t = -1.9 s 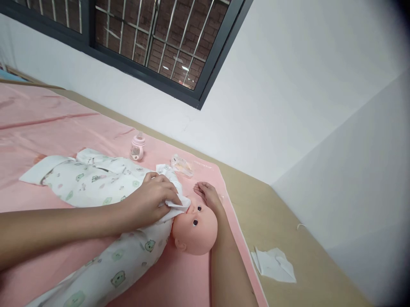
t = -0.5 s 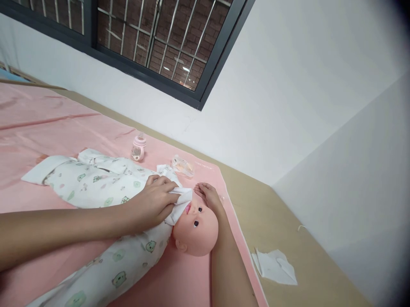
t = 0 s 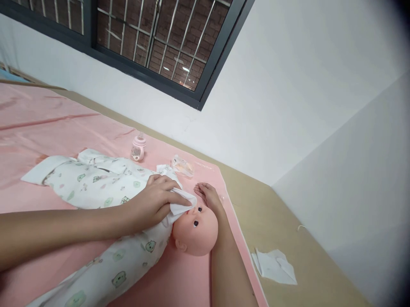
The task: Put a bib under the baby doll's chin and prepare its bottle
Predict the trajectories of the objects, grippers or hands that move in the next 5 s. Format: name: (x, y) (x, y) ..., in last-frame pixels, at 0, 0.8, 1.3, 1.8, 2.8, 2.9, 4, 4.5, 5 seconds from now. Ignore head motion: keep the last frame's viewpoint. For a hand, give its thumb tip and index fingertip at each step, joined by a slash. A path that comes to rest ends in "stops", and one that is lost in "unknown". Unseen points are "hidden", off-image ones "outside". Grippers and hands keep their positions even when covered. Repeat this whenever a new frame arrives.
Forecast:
white folded tissue bib: (183, 202) (183, 200) (178, 173) (195, 183) (187, 161) (189, 158) (184, 160) (183, 164) (183, 164)
left hand: (164, 201)/(188, 206) (168, 195)/(189, 195) (173, 183)/(181, 160) (155, 141)/(155, 137) (138, 144)/(132, 136) (138, 144)/(133, 137) (137, 147)/(136, 137) (137, 149)/(137, 135) (139, 152)/(139, 137)
right hand: (198, 184)/(198, 185) (199, 183)/(200, 183) (188, 165)/(180, 164) (207, 180)/(199, 171) (193, 166)/(192, 159) (195, 162)/(196, 155) (193, 161)/(194, 155) (210, 167)/(211, 164) (215, 190)/(226, 189)

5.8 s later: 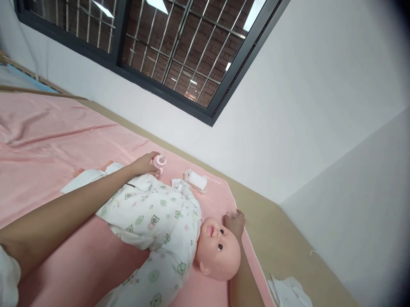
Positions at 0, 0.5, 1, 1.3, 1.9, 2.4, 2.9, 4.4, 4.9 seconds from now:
baby bottle with pink handles: (158, 165) (155, 161) (180, 161) (194, 180) (196, 187) (196, 188) (194, 188) (194, 188) (229, 181)
clear bottle cap: (232, 215) (232, 214) (240, 187) (232, 186) (217, 187) (215, 188) (213, 189) (214, 189) (252, 188)
left hand: (157, 170)/(159, 155) (158, 166)/(155, 153) (179, 170)/(183, 150) (192, 189)/(203, 164) (195, 197)/(206, 171) (193, 196)/(206, 173) (191, 195)/(207, 172) (190, 196)/(205, 171) (202, 197)/(212, 178)
right hand: (228, 215)/(238, 210) (229, 215)/(239, 211) (233, 186)/(243, 182) (221, 186)/(232, 172) (217, 187)/(215, 170) (214, 187)/(213, 171) (209, 188)/(209, 172) (207, 187)/(207, 174) (242, 185)/(249, 174)

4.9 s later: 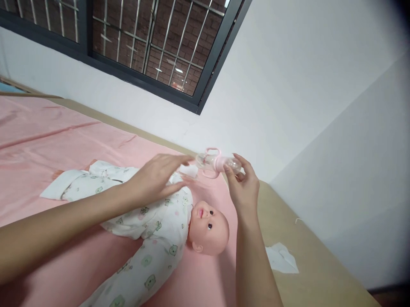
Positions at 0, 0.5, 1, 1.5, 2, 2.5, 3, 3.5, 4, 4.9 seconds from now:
baby bottle with pink handles: (213, 163) (227, 191) (224, 189) stops
clear bottle cap: (234, 166) (238, 186) (233, 182) stops
right hand: (226, 165)/(233, 155) (234, 183)/(240, 179) (223, 190)/(242, 184) (219, 194)/(228, 189) (220, 194)/(226, 190) (215, 197)/(217, 194) (216, 197)/(220, 196) (217, 197)/(223, 196) (217, 198)/(223, 197) (222, 184)/(238, 176)

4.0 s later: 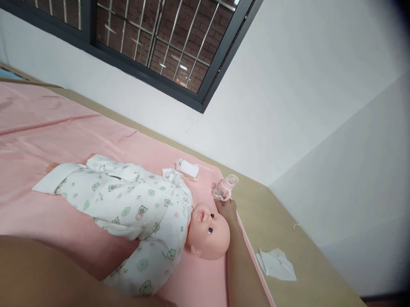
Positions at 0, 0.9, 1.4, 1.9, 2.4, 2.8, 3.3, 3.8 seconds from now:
baby bottle with pink handles: (223, 190) (223, 190) (224, 191) (224, 173) (189, 184) (183, 188) stops
clear bottle cap: (232, 181) (232, 183) (235, 186) (245, 173) (210, 179) (203, 182) stops
left hand: (218, 240)/(222, 232) (210, 235)/(215, 243) outside/(208, 272) outside (185, 191)/(193, 167) (178, 193)/(189, 177) stops
right hand: (216, 199)/(222, 198) (223, 185)/(240, 178) (231, 183)/(238, 179) (242, 169)/(246, 166) (202, 178)/(209, 166) (192, 183)/(199, 168) (195, 183)/(200, 169) (198, 182)/(201, 169)

